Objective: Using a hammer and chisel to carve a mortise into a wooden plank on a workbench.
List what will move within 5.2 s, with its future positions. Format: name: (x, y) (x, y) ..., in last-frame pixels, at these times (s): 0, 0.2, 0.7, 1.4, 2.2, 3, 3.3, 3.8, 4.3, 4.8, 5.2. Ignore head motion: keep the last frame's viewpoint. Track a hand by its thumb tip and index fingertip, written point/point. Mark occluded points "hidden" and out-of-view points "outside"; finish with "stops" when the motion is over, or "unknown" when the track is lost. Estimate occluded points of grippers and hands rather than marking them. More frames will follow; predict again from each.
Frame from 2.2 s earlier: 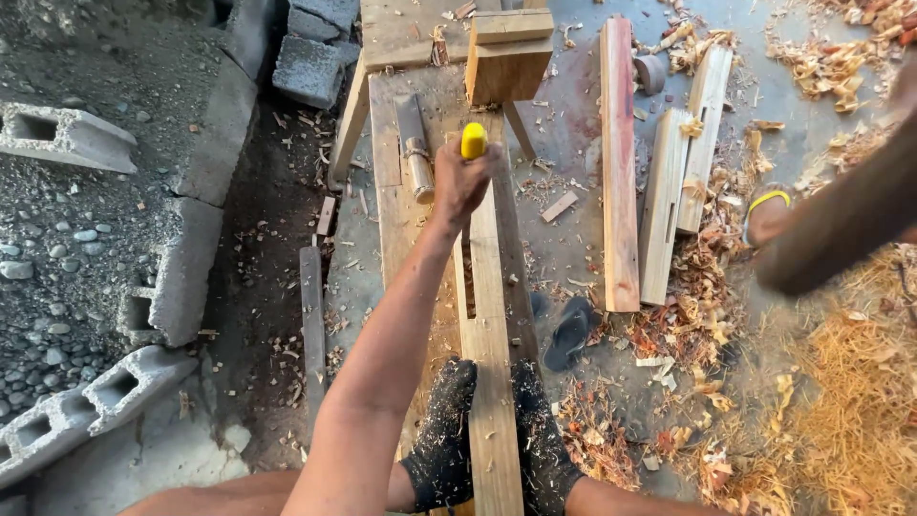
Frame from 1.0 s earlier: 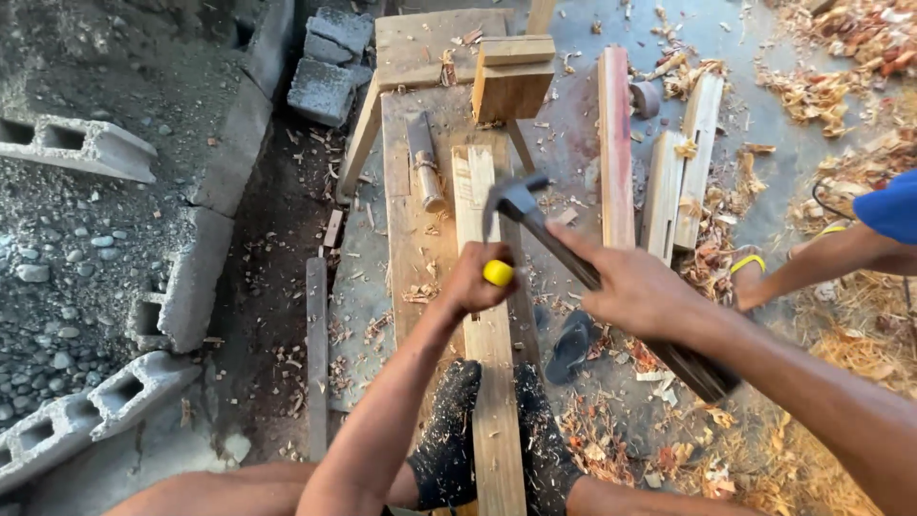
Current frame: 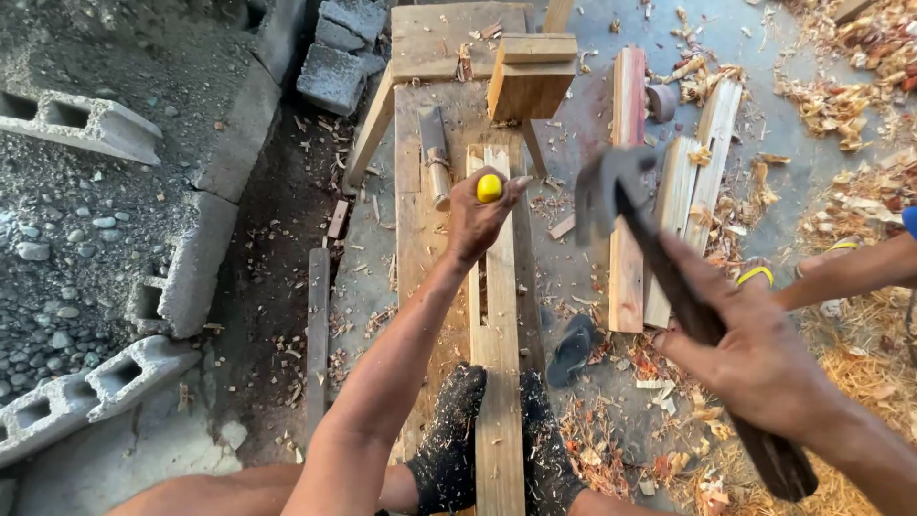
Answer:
claw hammer with dark wooden handle: (691, 308) (842, 321) (579, 243) (578, 292) (688, 369) (764, 312) (764, 276) (860, 195) (636, 327) (700, 392) (696, 380)
yellow-handled chisel: (486, 212) (490, 207) (486, 200) (480, 297) (510, 238) (493, 218) (504, 222) (499, 225) (507, 295) (490, 237) (447, 214)
left hand: (520, 177)/(506, 193) (527, 173)/(510, 191) (516, 176)/(510, 177) (501, 249)/(494, 260) (538, 193)/(516, 212) (530, 198)/(511, 215) (540, 205)/(523, 213) (539, 205)/(519, 213) (528, 263)/(524, 262) (515, 179)/(504, 202) (468, 173)/(465, 177)
right hand: (668, 338)/(676, 235) (749, 289)/(770, 182) (580, 266)/(556, 167) (599, 318)/(553, 236) (675, 402)/(664, 316) (725, 375)/(742, 272) (644, 302)/(651, 220) (740, 216)/(785, 155) (644, 352)/(614, 268) (696, 426)/(700, 349) (673, 403)/(680, 316)

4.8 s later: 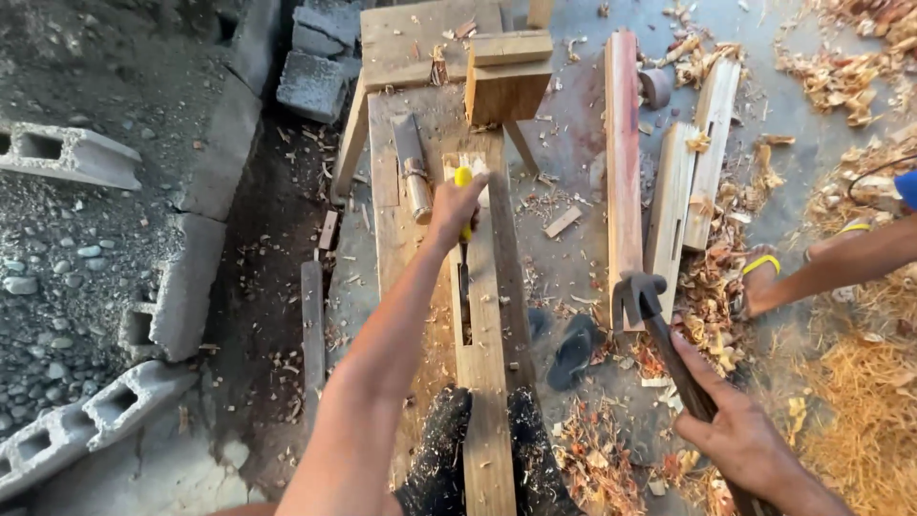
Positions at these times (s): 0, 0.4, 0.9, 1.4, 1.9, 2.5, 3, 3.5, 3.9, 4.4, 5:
claw hammer with dark wooden handle: (688, 384) (678, 376) (685, 385) (719, 363) (572, 223) (721, 171) (711, 367) (703, 373) (696, 380) (832, 385) (634, 275)
yellow-handled chisel: (464, 232) (400, 221) (444, 215) (463, 213) (464, 209) (462, 212) (472, 151) (457, 231) (435, 226) (454, 224) (487, 260)
left hand: (486, 168)/(476, 194) (416, 176)/(418, 178) (470, 161)/(457, 162) (503, 181)/(483, 197) (502, 179)/(482, 195) (503, 196)/(485, 205) (491, 128)/(485, 133) (480, 176)/(476, 201) (462, 191)/(451, 206) (484, 192)/(470, 208) (510, 236)/(500, 240)
right hand: (683, 420)/(687, 338) (656, 402)/(660, 309) (663, 408)/(673, 321) (693, 394)/(709, 299) (593, 257)/(594, 187) (560, 283)/(514, 210) (696, 390)/(690, 306) (677, 398)/(689, 307) (676, 406)/(688, 316) (791, 322)/(795, 266) (616, 291)/(620, 191)

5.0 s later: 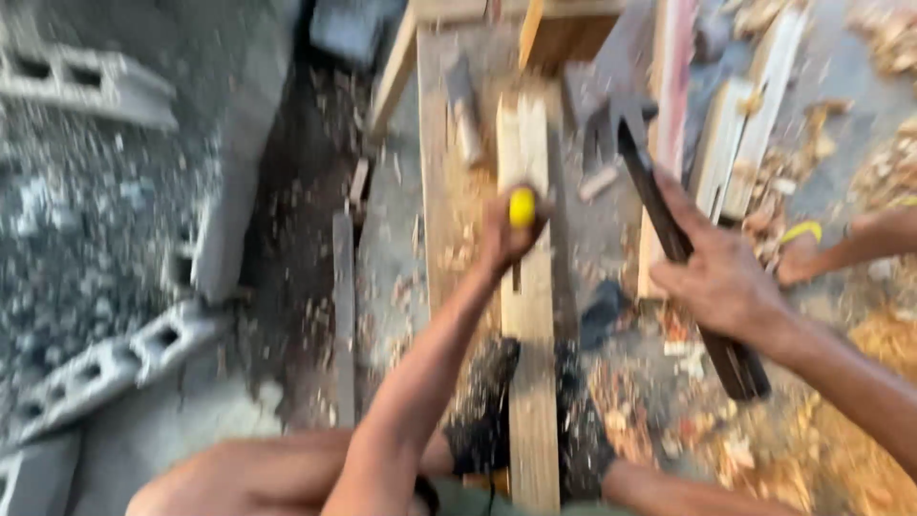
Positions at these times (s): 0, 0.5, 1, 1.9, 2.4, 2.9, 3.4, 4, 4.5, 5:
claw hammer with dark wooden handle: (676, 247) (709, 349) (733, 332) outside (600, 277) (654, 279) (666, 279) (562, 263) (562, 276) (648, 251)
yellow-handled chisel: (519, 232) (501, 207) (511, 203) (506, 191) (524, 280) (515, 192) (483, 198) hidden hidden (477, 139)
left hand: (544, 209)/(534, 212) (563, 161)/(542, 175) (553, 174)/(535, 189) (545, 176)/(525, 183) (551, 239)/(545, 243) (551, 106)/(534, 133) (508, 169)/(498, 184) (525, 177)/(522, 171) (520, 198)/(509, 203) (503, 105)/(494, 119)
right hand: (656, 261)/(668, 161) (688, 368)/(691, 279) (703, 349)/(736, 245) (799, 217)/outside (594, 300)/(608, 217) (623, 292)/(674, 201) (619, 314)/(699, 229) (573, 293)/(556, 226) (576, 294)/(559, 237) (621, 271)/(676, 190)

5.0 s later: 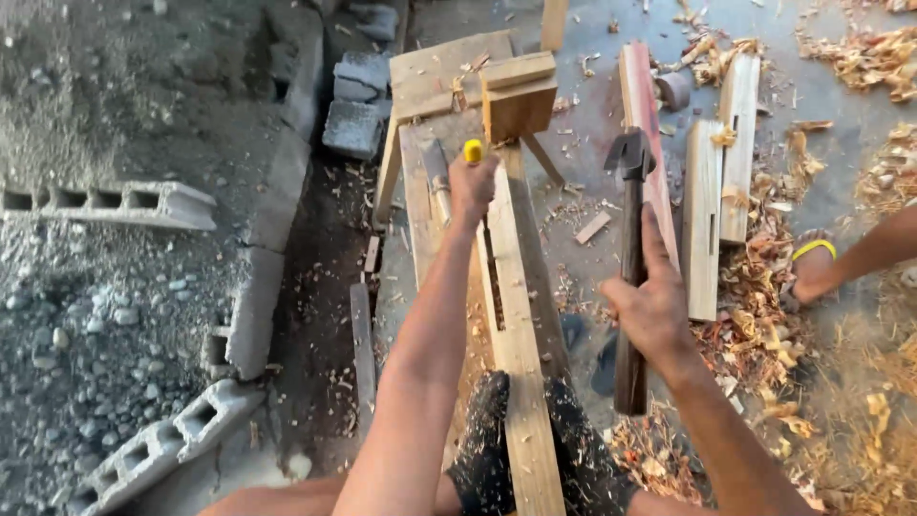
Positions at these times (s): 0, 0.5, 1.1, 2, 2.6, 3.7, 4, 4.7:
claw hammer with dark wooden handle: (632, 265) (577, 285) (597, 337) (618, 183) (577, 148) (592, 360) (532, 405) (544, 393)
yellow-handled chisel: (477, 186) (493, 234) (501, 287) (491, 196) (497, 205) (450, 245) (465, 291) (472, 287)
left hand: (497, 155)/(491, 168) (510, 197)/(505, 216) (507, 294)/(480, 297) (508, 166)/(493, 169) (517, 191)/(506, 191) (468, 214)/(467, 229) (467, 278)/(455, 265) (424, 203)/(415, 185)
right hand: (609, 286)/(648, 207) (557, 308)/(596, 241) (576, 339)/(615, 284) (591, 208)/(626, 125) (565, 166)/(542, 106) (570, 363)/(609, 300) (519, 404)/(558, 352) (522, 397)/(567, 360)

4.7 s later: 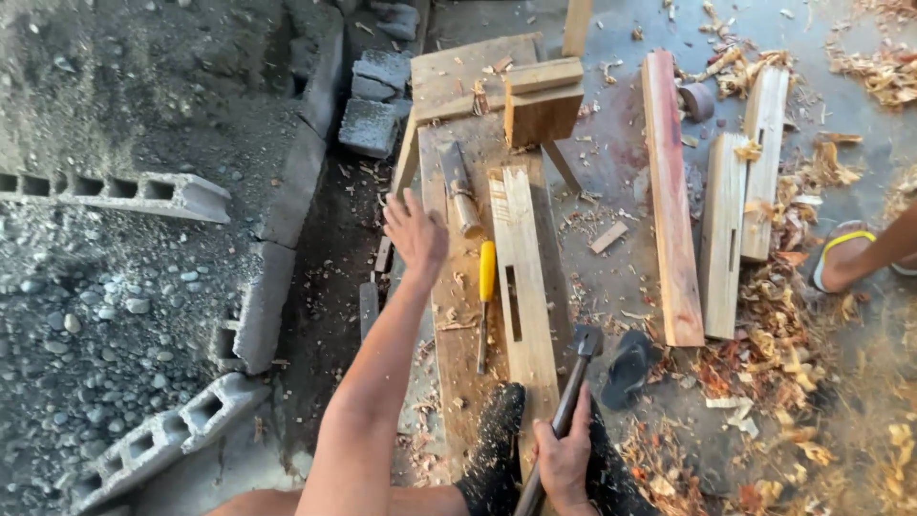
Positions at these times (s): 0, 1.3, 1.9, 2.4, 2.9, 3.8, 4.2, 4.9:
claw hammer with dark wooden handle: (562, 416) (564, 420) (609, 404) (606, 407) (613, 387) (590, 293) (612, 255) (650, 361)
wide chisel with wooden handle: (460, 189) (487, 240) (531, 264) (524, 227) (530, 241) (521, 248) (515, 245) (528, 230)
left hand: (437, 219)/(427, 200) (513, 239)/(489, 209) (564, 262)/(552, 241) (553, 213)/(544, 200) (555, 248)/(551, 222) (549, 254)/(548, 218) (537, 254)/(531, 235) (561, 235)/(549, 220)
right hand: (539, 420)/(585, 382) (546, 421)/(586, 369) (586, 402)/(635, 347) (584, 407)/(633, 354) (589, 391)/(637, 330) (594, 320)/(588, 253) (595, 311)/(609, 249) (629, 375)/(665, 298)

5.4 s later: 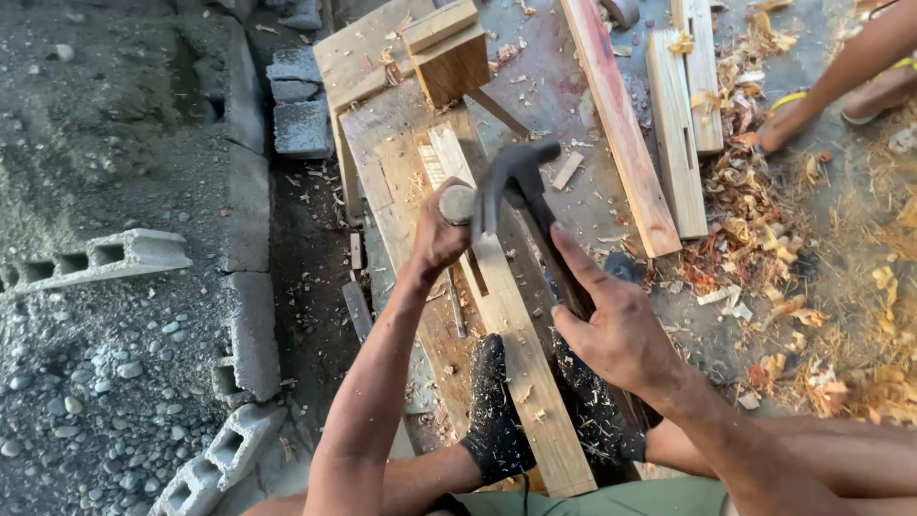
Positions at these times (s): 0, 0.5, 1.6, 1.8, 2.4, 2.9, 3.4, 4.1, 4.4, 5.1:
claw hammer with dark wooden handle: (570, 280) (538, 262) (518, 275) (542, 277) (569, 268) (543, 272) (524, 274) (579, 289) (588, 298) (554, 296)
wide chisel with wooden handle: (461, 219) (444, 254) (451, 252) (452, 222) (465, 223) (470, 248) (461, 248) (465, 236) (481, 245) (483, 263)
left hand: (479, 215)/(473, 202) (475, 246)/(464, 235) (473, 236)/(470, 223) (487, 219)/(468, 191) (494, 220)/(485, 205) (499, 242)/(487, 218) (489, 247)/(475, 231) (489, 237)/(480, 219) (509, 244)/(500, 225) (513, 265)/(502, 238)
right hand: (559, 309)/(564, 221) (555, 286)/(503, 226) (543, 298)/(487, 247) (553, 311)/(520, 239) (565, 299)/(552, 214) (563, 304)/(521, 236) (544, 305)/(498, 240) (576, 322)/(565, 250) (582, 326)/(579, 242) (578, 328)/(540, 258)

